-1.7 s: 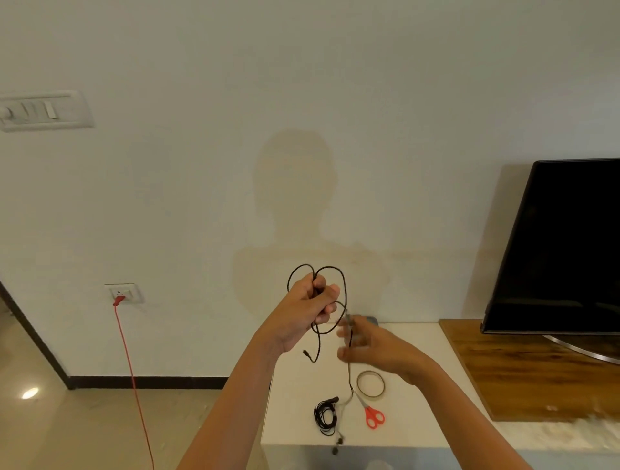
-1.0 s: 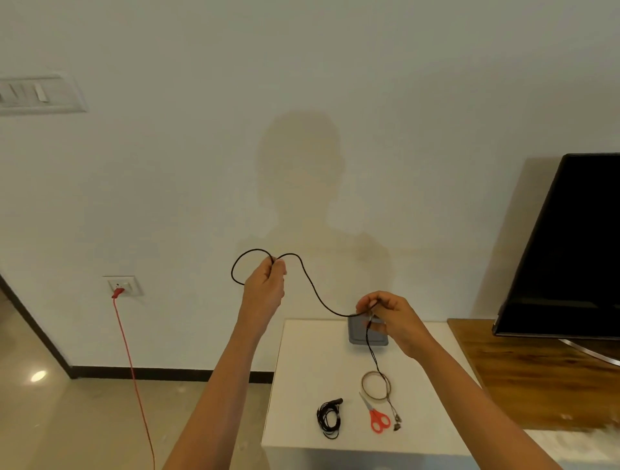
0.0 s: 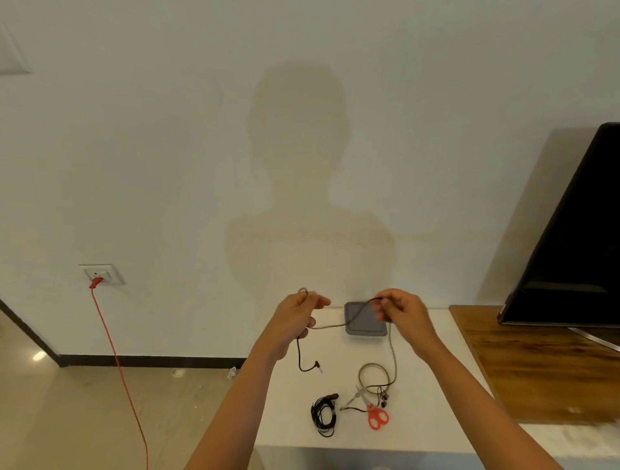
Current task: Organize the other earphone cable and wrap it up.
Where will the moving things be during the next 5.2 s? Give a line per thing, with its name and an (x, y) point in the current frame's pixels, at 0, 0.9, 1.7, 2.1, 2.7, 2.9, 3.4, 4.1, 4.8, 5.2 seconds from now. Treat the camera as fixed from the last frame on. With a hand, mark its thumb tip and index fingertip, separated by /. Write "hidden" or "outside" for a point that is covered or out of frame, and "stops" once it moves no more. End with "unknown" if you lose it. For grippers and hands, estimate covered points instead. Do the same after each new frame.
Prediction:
black wired earphones: (351, 320) (377, 289) (343, 340) (353, 298) (332, 319) (338, 306) (318, 298) (317, 292) (322, 300) (324, 341)
left hand: (313, 292)/(327, 306) (308, 331)/(313, 351) (312, 263)/(330, 265) (345, 302)/(359, 317) (322, 275)/(337, 284) (334, 293)/(351, 312) (314, 263)/(327, 277) (303, 262)/(317, 273) (304, 276)/(317, 291) (331, 311)/(344, 336)
right hand: (392, 301)/(381, 301) (403, 269)/(395, 271) (340, 351)/(339, 367) (367, 266)/(367, 276) (338, 330)/(341, 358) (346, 272)/(351, 288) (335, 321)/(336, 347) (328, 328)/(327, 362) (335, 335)/(337, 362) (330, 306)/(334, 315)

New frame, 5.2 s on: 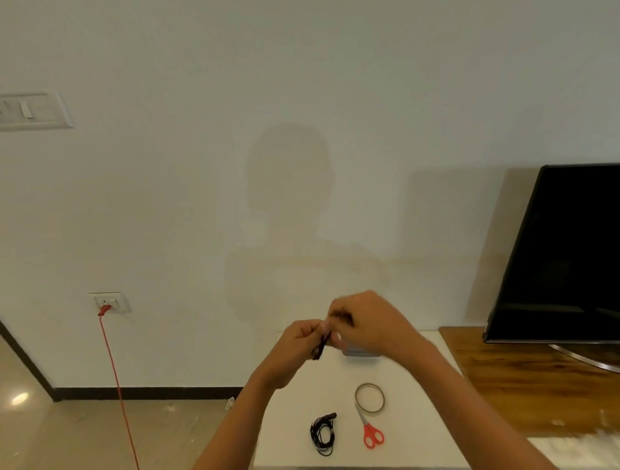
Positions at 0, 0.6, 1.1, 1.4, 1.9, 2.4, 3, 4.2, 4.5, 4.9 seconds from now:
black wired earphones: (321, 344) (308, 314) (319, 333) (322, 329) (317, 327) (320, 323) (317, 345) (324, 351) (327, 356) (327, 360)
left hand: (326, 320)/(338, 340) (294, 295)/(308, 307) (316, 310)/(333, 326) (315, 310)/(331, 327) (316, 321)/(331, 322) (316, 318)/(337, 308) (324, 328)/(331, 342) (326, 342)/(331, 365) (323, 347)/(324, 364) (320, 348)/(321, 364)
right hand: (325, 314)/(329, 322) (319, 350)/(309, 356) (324, 340)/(321, 339) (321, 342)/(320, 342) (326, 339)/(322, 336) (316, 335)/(322, 333) (320, 340)/(330, 339) (321, 341)/(329, 338) (329, 334)/(325, 336) (320, 361)/(312, 324)

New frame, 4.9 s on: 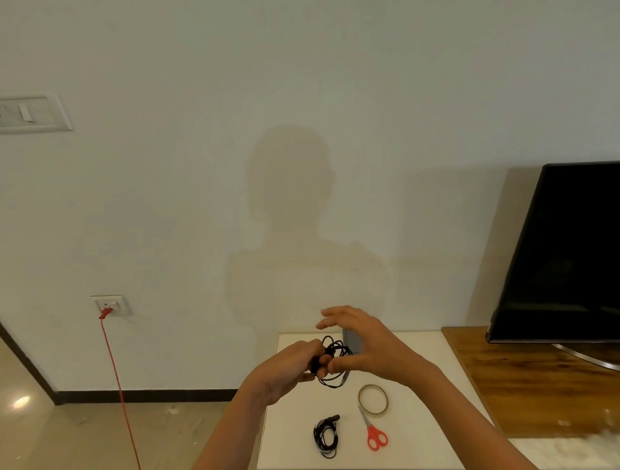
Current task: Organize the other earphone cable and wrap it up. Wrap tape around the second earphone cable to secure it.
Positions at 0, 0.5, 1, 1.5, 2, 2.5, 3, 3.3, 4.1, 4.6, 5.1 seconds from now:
black wired earphones: (331, 362) (334, 375) (339, 373) (342, 365) (341, 363) (331, 367) (325, 365) (331, 350) (335, 369) (340, 371) (331, 367)
roll of clear tape: (373, 399) (373, 399) (373, 399) (373, 399) (373, 399) (373, 399) (371, 380) (351, 353) (372, 402) (359, 431) (354, 433)
left hand: (323, 350)/(325, 366) (328, 357)/(335, 375) (321, 331)/(345, 370) (333, 351)/(335, 369) (332, 351)/(336, 363) (320, 360)/(328, 364) (314, 363)/(323, 368) (318, 341)/(328, 349) (356, 359)/(329, 383) (361, 408)/(333, 400) (347, 394)/(345, 375)
right hand: (324, 364)/(316, 326) (333, 357)/(324, 351) (336, 347)/(329, 353) (335, 348)/(327, 354) (341, 348)/(339, 346) (382, 392)/(375, 388) (368, 390)/(368, 388) (362, 353)/(353, 352) (369, 380)/(358, 393) (374, 403)/(363, 430) (380, 422)/(354, 435)

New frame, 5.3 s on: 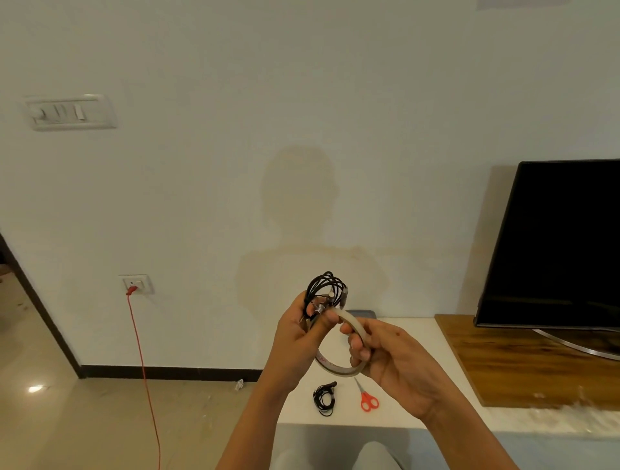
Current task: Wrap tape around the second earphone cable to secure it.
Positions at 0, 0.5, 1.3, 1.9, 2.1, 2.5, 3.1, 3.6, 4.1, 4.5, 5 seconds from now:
black wired earphones: (325, 295) (341, 307) (329, 308) (330, 303) (326, 301) (324, 301) (322, 300) (332, 303) (327, 313) (320, 325) (325, 333)
roll of clear tape: (341, 342) (344, 350) (337, 354) (336, 351) (334, 348) (334, 348) (338, 337) (337, 321) (334, 332) (336, 348) (342, 343)
left hand: (337, 312)/(336, 303) (352, 329)/(334, 323) (344, 339)/(325, 325) (345, 332)/(323, 323) (343, 329)/(318, 320) (343, 329)/(319, 321) (343, 325)/(326, 315) (349, 323)/(332, 314) (346, 327)/(329, 327) (326, 334)/(316, 345) (333, 339)/(327, 345)
right hand: (360, 333)/(340, 335) (348, 324)/(347, 341) (348, 332)/(338, 353) (346, 334)/(338, 351) (347, 335)/(336, 346) (348, 335)/(337, 347) (358, 314)/(344, 313) (349, 310)/(350, 313) (352, 320)/(352, 326) (360, 327)/(355, 335) (370, 319)/(365, 324)

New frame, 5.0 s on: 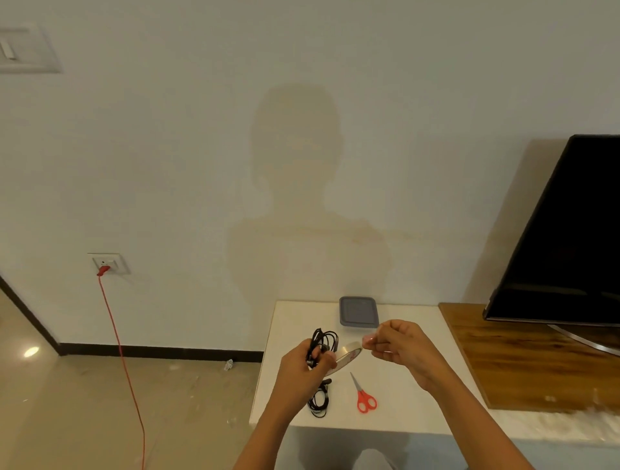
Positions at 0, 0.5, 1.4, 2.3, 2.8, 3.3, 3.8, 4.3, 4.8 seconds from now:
black wired earphones: (323, 347) (349, 344) (364, 346) (363, 341) (366, 345) (363, 341) (363, 350) (367, 352) (370, 361)
roll of clear tape: (343, 360) (371, 351) hidden hidden hidden hidden hidden hidden (381, 361)
left hand: (331, 353)/(324, 362) (340, 340)/(348, 347) (368, 368)/(373, 365) (370, 383)/(371, 368) (369, 385)/(371, 374) (366, 384)/(368, 369) (368, 397)/(366, 380) (376, 390)/(372, 376) (375, 388)/(374, 375)
right hand: (377, 329)/(370, 335) (386, 338)/(384, 342) (375, 342)/(373, 345) (372, 342)/(379, 344) (376, 337)/(378, 346) (370, 348)/(374, 349) (366, 358)/(375, 353) (371, 355)/(378, 354) (369, 358)/(380, 358)

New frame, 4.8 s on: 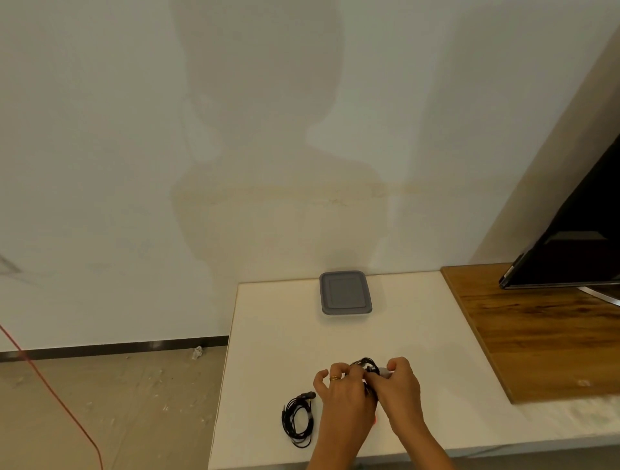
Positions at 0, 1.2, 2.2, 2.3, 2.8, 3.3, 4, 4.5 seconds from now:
black wired earphones: (366, 374) (330, 378) (323, 375) (330, 376) (335, 405) (330, 383) (325, 372) (337, 398)
roll of clear tape: (382, 374) (342, 365) (352, 366) (356, 370) (363, 378) (353, 382) (353, 376) (362, 375)
left hand: (375, 414)/(372, 395) (332, 371)/(342, 380) (319, 372)/(327, 382) (322, 375)/(327, 390) (331, 387)/(335, 396) (326, 376)/(327, 384) (320, 364)/(331, 374) (331, 378)/(342, 385)
right hand: (364, 371)/(380, 369) (356, 359)/(359, 352) (362, 374)/(357, 365) (365, 376)/(360, 368) (370, 374)/(365, 372) (362, 395)/(357, 386) (343, 377)/(348, 369) (358, 355)/(357, 365)

